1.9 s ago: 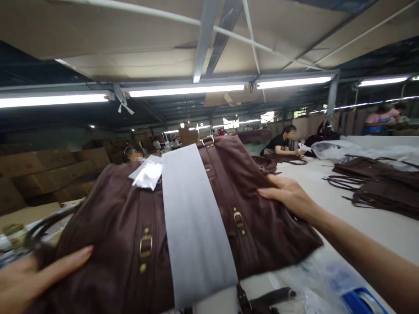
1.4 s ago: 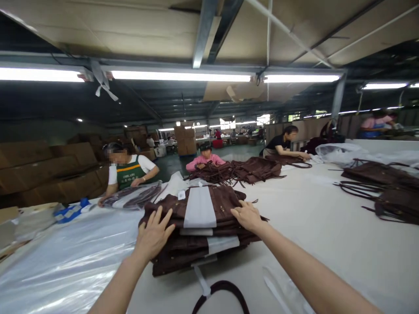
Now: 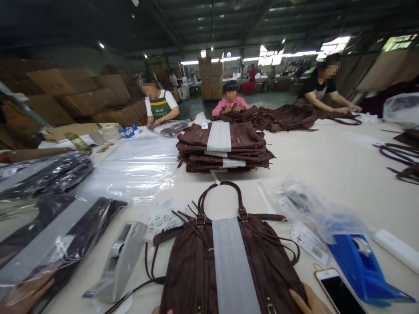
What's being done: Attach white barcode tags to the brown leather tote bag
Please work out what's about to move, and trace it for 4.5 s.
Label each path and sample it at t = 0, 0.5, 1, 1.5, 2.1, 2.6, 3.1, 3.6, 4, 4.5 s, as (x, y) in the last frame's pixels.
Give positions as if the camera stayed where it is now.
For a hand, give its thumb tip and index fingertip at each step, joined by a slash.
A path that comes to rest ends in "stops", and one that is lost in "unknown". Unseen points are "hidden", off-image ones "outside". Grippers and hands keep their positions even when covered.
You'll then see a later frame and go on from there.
brown leather tote bag: hidden (233, 275) (232, 268) (228, 263) (224, 250) (226, 252) (222, 249) (213, 244) (210, 242) (221, 250)
rectangular white barcode tag: hidden hidden hidden hidden hidden hidden hidden (157, 232) (146, 233) (157, 217)

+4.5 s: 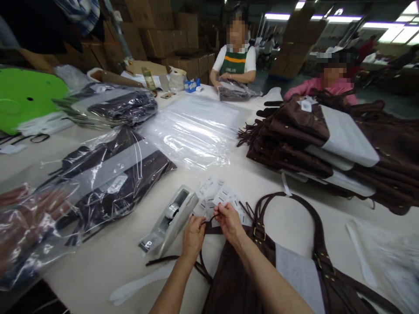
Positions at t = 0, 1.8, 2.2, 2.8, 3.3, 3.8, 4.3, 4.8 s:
brown leather tote bag: (296, 283) (296, 283) (296, 283) (299, 298) (304, 304) (306, 309) (311, 312) (312, 313)
rectangular white barcode tag: (221, 200) (346, 295) (339, 301) (329, 293) (330, 277) (302, 257) (298, 262) (293, 266)
left hand: (203, 225)/(207, 220) (259, 298)/(266, 305) (260, 281)/(261, 293) (254, 228)/(261, 228) (257, 228)/(261, 234) (251, 233)/(251, 237) (256, 234)/(256, 238) (259, 239)/(259, 245)
right hand: (218, 203)/(220, 206) outside/(340, 313) unknown

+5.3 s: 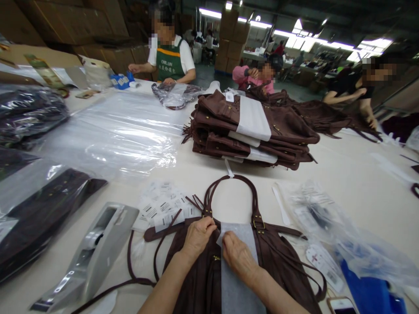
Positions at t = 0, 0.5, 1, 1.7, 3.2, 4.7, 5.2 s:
rectangular white barcode tag: (221, 237) (217, 226) (215, 226) (212, 226) (212, 228) (215, 238) (215, 238)
rounded white hang tag: hidden hidden hidden hidden hidden (326, 258) (334, 265)
left hand: (213, 226)/(215, 230) (215, 233)/(220, 234) (213, 232)/(219, 231) (208, 235)/(211, 236) (205, 237)/(209, 242) unknown
right hand: (228, 243)/(222, 244) (219, 231)/(218, 235) (219, 228)/(218, 230) (214, 227)/(214, 232) (209, 232)/(209, 238) (339, 282)/(337, 266) (345, 281)/(338, 273)

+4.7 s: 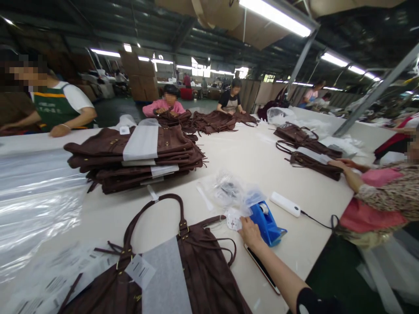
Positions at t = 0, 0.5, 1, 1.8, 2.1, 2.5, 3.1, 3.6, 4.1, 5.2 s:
brown leather tote bag: (164, 283) (164, 283) (164, 283) (164, 283) (164, 283) (164, 283) (164, 283) (164, 283) (164, 283) (163, 296)
rounded white hang tag: (234, 219) (235, 220) outside outside outside outside outside outside hidden (151, 274)
right hand: (243, 230)/(240, 220) (242, 227)/(240, 224) outside/(194, 300) outside outside outside outside outside (127, 263)/(126, 268) (117, 265)/(114, 272)

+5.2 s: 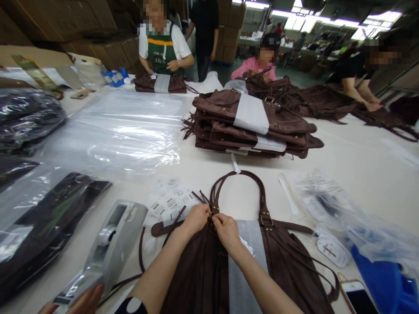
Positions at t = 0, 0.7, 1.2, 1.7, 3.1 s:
rounded white hang tag: (247, 248) (230, 252) (228, 246) (222, 225) (206, 234)
left hand: (207, 214)/(211, 217) (199, 208)/(203, 210) (202, 209)/(207, 211) (205, 209)/(205, 212) (199, 234)/(198, 237)
right hand: (215, 217)/(210, 219) (208, 213)/(205, 214) (211, 209)/(208, 211) (220, 224)/(222, 220) (206, 236)/(207, 234)

